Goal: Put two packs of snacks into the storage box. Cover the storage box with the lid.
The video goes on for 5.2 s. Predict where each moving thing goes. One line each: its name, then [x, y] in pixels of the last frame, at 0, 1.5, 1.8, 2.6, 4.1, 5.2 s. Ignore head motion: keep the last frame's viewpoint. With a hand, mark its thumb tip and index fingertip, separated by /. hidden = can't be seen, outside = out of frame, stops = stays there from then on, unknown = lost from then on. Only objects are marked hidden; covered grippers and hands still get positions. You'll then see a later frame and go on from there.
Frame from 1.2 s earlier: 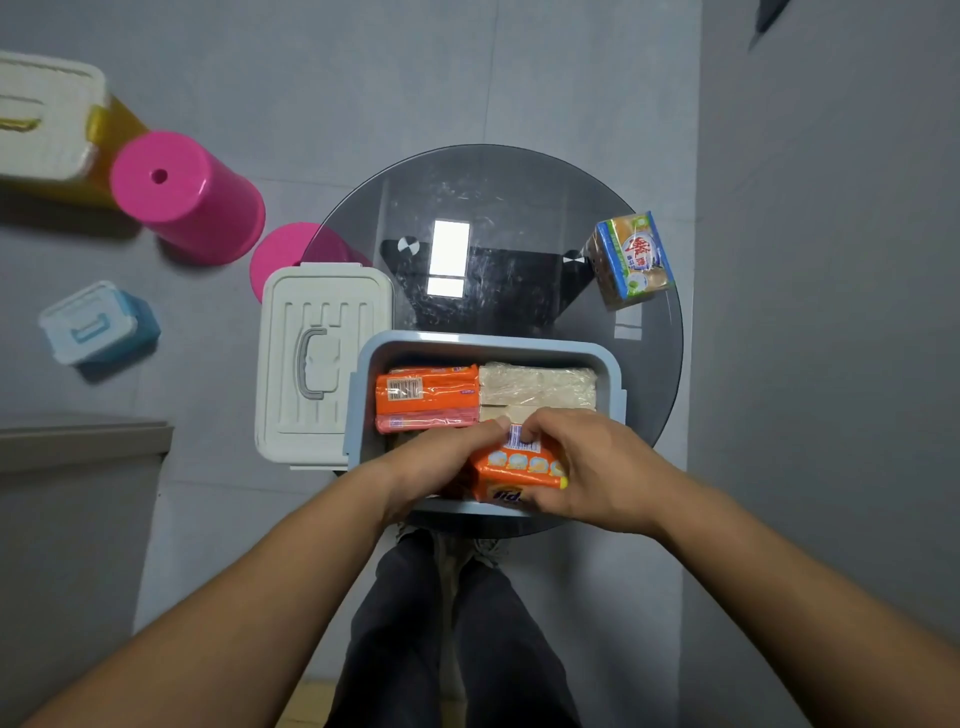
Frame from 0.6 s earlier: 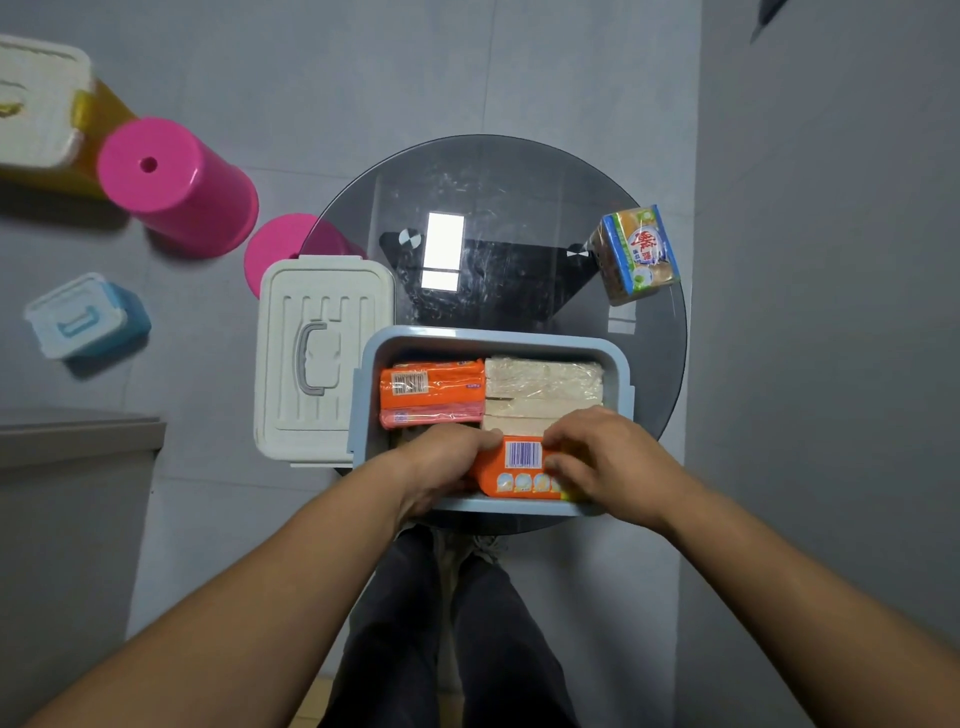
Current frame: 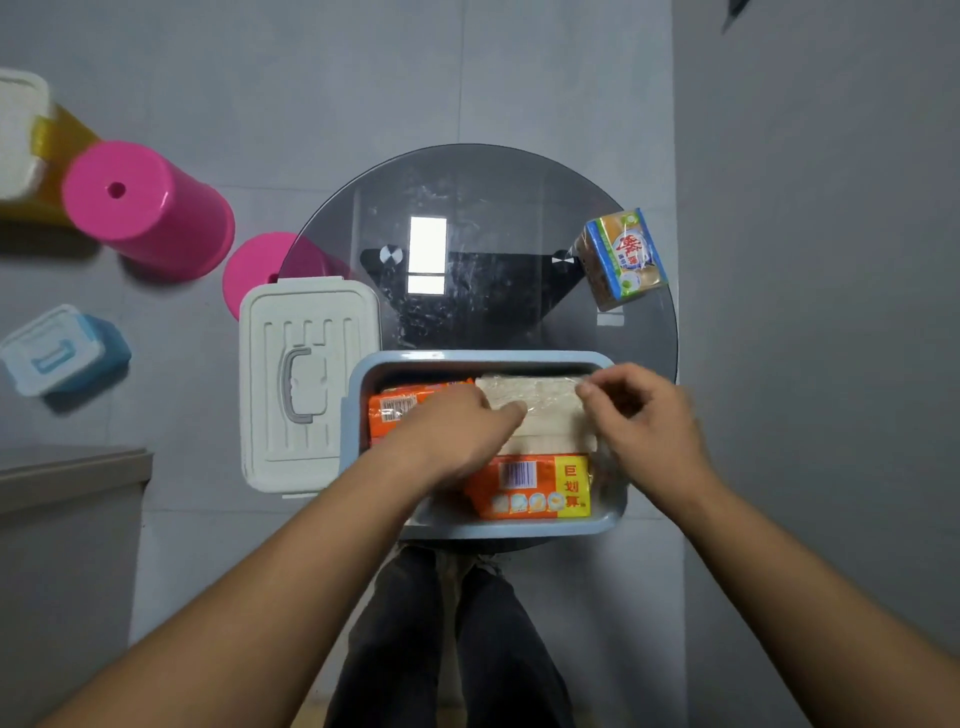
blue and green snack pack: [621, 257] [511, 351] [431, 478] [414, 497] [425, 477] [430, 492]
left hand: [527, 398]/[508, 426] [437, 342]/[463, 367] [371, 456]/[400, 483] [369, 467]/[376, 508] [404, 453]/[352, 425] [258, 412]/[266, 446]
right hand: [580, 391]/[578, 387] [559, 332]/[534, 363] [480, 441]/[458, 471] [457, 440]/[455, 504] [445, 451]/[479, 450] [277, 284]/[315, 274]

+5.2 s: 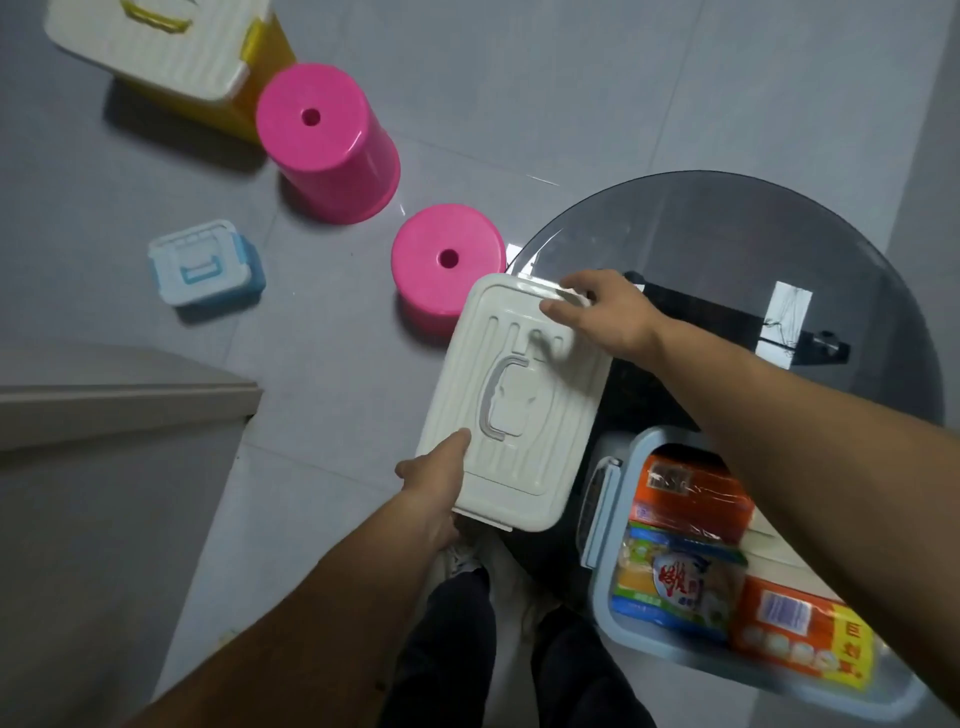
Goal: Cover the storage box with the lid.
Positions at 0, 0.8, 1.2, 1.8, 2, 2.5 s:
white box lid with gray handle: [514, 401] [827, 522] [774, 572] [740, 553] [740, 551] [749, 558]
left hand: [469, 431]/[445, 457] [724, 507]/[696, 411] [688, 559]/[667, 462] [670, 548]/[601, 490] [674, 554]/[605, 503] [669, 553]/[627, 518]
right hand: [538, 299]/[555, 288] outside outside [925, 599]/[879, 587] [916, 596]/[891, 581] [926, 602]/[903, 584]

